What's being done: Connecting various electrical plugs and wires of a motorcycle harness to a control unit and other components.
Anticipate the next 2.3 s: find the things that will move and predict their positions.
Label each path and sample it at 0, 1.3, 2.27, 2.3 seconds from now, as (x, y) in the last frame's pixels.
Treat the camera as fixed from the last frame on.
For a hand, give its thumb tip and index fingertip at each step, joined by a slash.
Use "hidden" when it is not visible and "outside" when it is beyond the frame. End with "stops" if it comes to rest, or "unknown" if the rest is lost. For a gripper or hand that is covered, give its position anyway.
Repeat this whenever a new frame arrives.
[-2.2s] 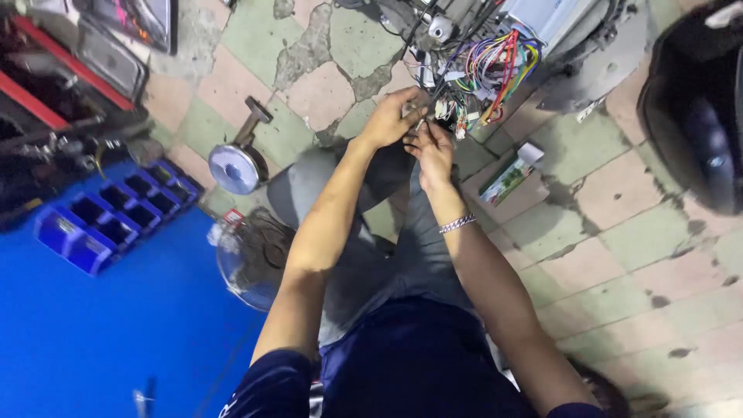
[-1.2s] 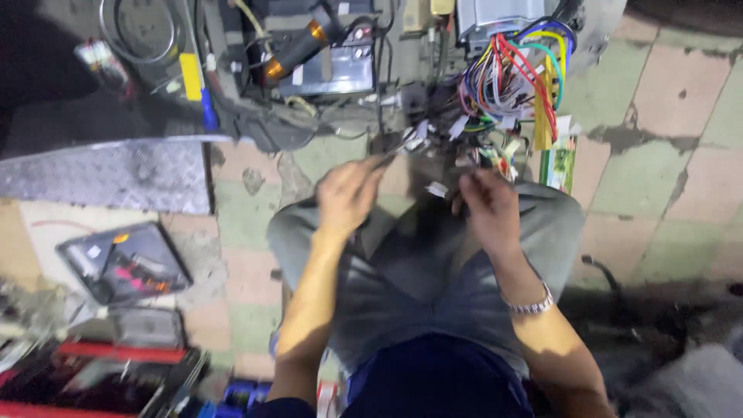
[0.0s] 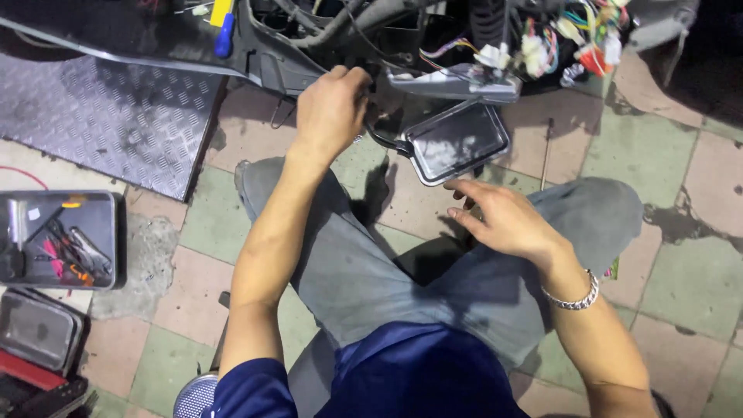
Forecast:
black and orange work light: (333, 12) (333, 12) outside outside
left hand: (363, 100)/(363, 86) outside outside outside
right hand: (456, 209)/(447, 184) (309, 106)/(318, 118) outside outside

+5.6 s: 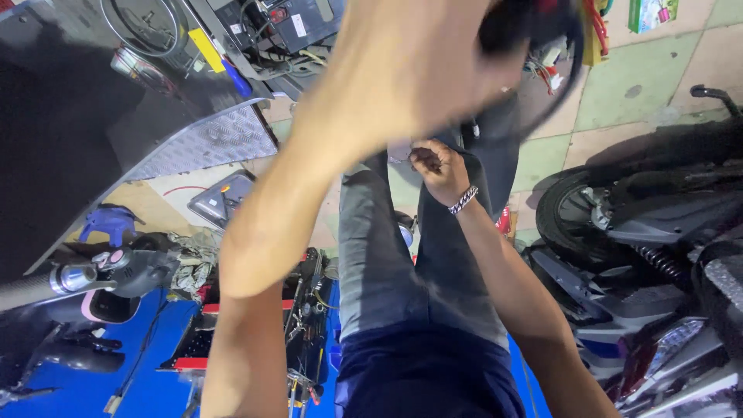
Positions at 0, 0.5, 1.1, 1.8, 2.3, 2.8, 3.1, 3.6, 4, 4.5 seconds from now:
black and orange work light: (511, 26) (323, 135) (327, 80) (315, 86) (324, 87) (308, 82) (315, 68) (296, 66) stops
long blue-handled screwdriver: (232, 72) (232, 72) (232, 72) (232, 72) (232, 72) (232, 72) (232, 72) (236, 64) (252, 75) (292, 118)
left hand: (520, 72)/(515, 33) (351, 166)/(337, 165) (358, 101)/(332, 93) (328, 96)/(316, 96) (304, 88)/(307, 93) (287, 89)/(294, 95) (289, 81)/(292, 84) (250, 57)/(235, 57) (240, 87)/(235, 77) (212, 58)/(213, 51)
right hand: (423, 163)/(424, 152) (418, 167)/(416, 152) (382, 171)/(380, 162) (382, 170)/(380, 162) (388, 170)/(387, 161) (307, 90)/(308, 70) (312, 81)/(317, 61) (288, 106)/(276, 90) (259, 95)/(263, 70) (308, 146)/(313, 137)

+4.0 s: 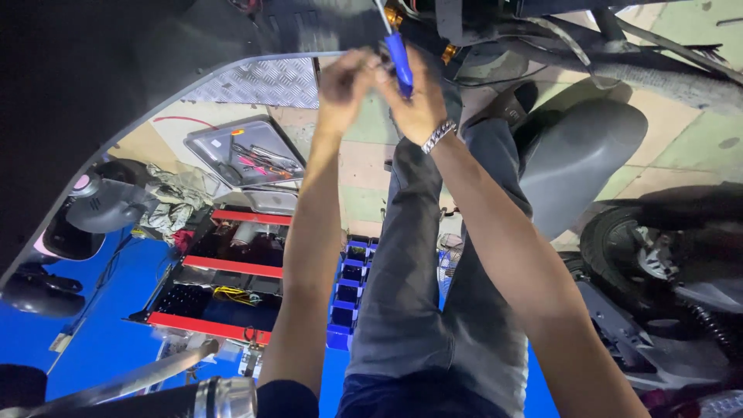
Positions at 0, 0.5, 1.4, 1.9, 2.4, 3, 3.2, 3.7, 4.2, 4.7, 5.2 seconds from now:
long blue-handled screwdriver: (396, 52) (434, 126) (497, 206) (561, 233) (595, 236) (641, 219) (661, 203) (650, 173) (674, 171) outside outside
left hand: (374, 66)/(370, 49) (315, 2)/outside (427, 86)/(435, 76) (547, 134)/(557, 123) (610, 119)/(640, 86) (677, 32)/(666, 19) (677, 9)/outside (642, 12)/outside (639, 13)/outside outside outside
right hand: (385, 78)/(406, 47) (435, 163)/(444, 153) (507, 246)/(508, 233) (573, 267)/(562, 261) (587, 262)/(592, 242) (630, 268)/(631, 248) (648, 254)/(645, 235) (634, 229)/(629, 214) (658, 230)/(647, 221) outside outside

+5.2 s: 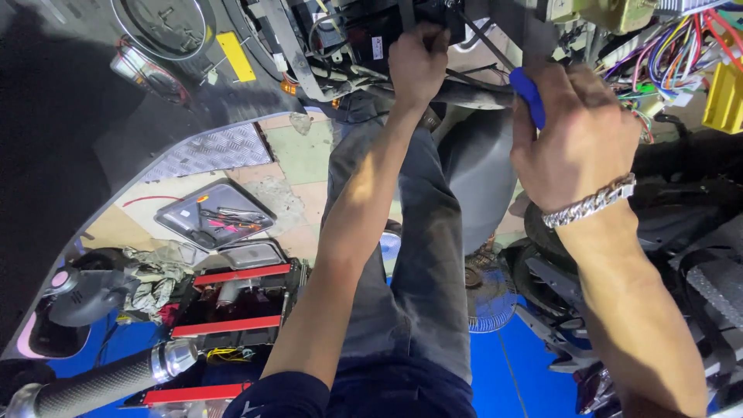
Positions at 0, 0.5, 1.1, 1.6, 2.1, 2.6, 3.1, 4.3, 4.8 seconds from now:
long blue-handled screwdriver: (514, 74) (498, 82) (470, 63) (423, 61) (411, 67) (364, 81) (384, 74) (451, 74) (419, 70)
left hand: (443, 37)/(443, 33) (434, 36)/(432, 24) (430, 30)/(429, 21) (434, 37)/(430, 27) (386, 68)/(379, 58) (446, 80)/(441, 62) (460, 57)/(467, 51) (476, 60)/(478, 50) (478, 58)/(476, 49)
right hand: (529, 96)/(533, 71) (524, 79)/(539, 76) (543, 53)/(559, 43) (527, 54)/(527, 9) (519, 58)/(523, 27) (493, 54)/(493, 31) (514, 47)/(503, 15) (543, 64)/(588, 74) (533, 39)/(546, 22)

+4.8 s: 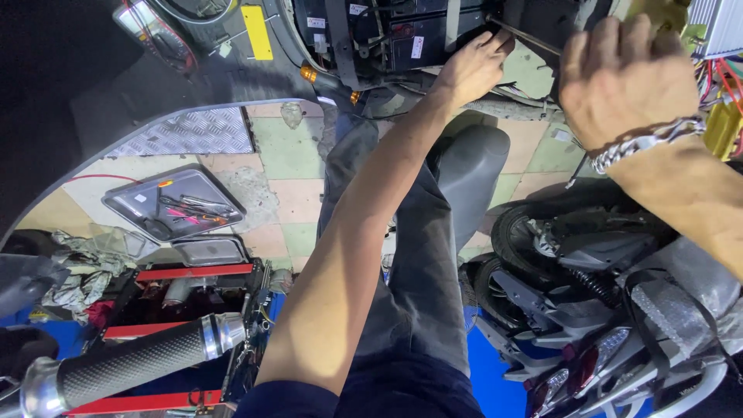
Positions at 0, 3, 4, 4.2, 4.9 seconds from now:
long blue-handled screwdriver: (548, 48) (286, 71) (300, 42) stops
left hand: (490, 70)/(488, 62) (248, 95)/(232, 98) (312, 219)/(303, 205) (312, 250)/(297, 227) (314, 244)/(308, 243)
right hand: (591, 51)/(607, 38) (333, 133)/(351, 123) (277, 211)/(263, 194) (243, 252)/(236, 221) (262, 243)/(248, 224)

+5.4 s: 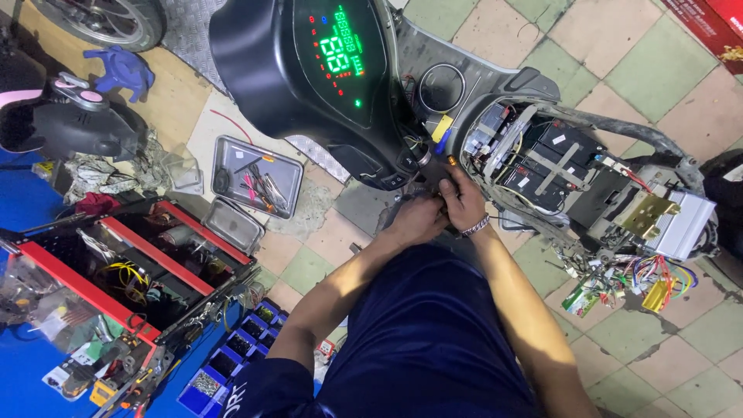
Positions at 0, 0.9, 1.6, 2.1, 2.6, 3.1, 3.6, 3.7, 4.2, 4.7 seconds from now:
multicolored wiring harness with plugs: (618, 276) (618, 276) (618, 276) (618, 276) (618, 276) (618, 276) (618, 276) (618, 276) (631, 291) (689, 307)
yellow terminal block: (657, 295) (657, 295) (657, 295) (657, 295) (657, 295) (657, 295) (657, 295) (657, 295) (657, 295) outside
left hand: (448, 215)/(436, 216) (454, 218)/(440, 218) (523, 298)/(521, 288) (580, 345)/(580, 334) (584, 352)/(581, 338) (635, 371)/(624, 355) (724, 344)/(724, 340) (738, 341)/outside (702, 327)/(713, 326) outside
right hand: (444, 183)/(443, 168) (449, 182)/(447, 168) (531, 312)/(530, 314) (559, 332)/(556, 330) (597, 372)/(593, 370) (659, 364)/(657, 358) outside outside outside (739, 390)/outside

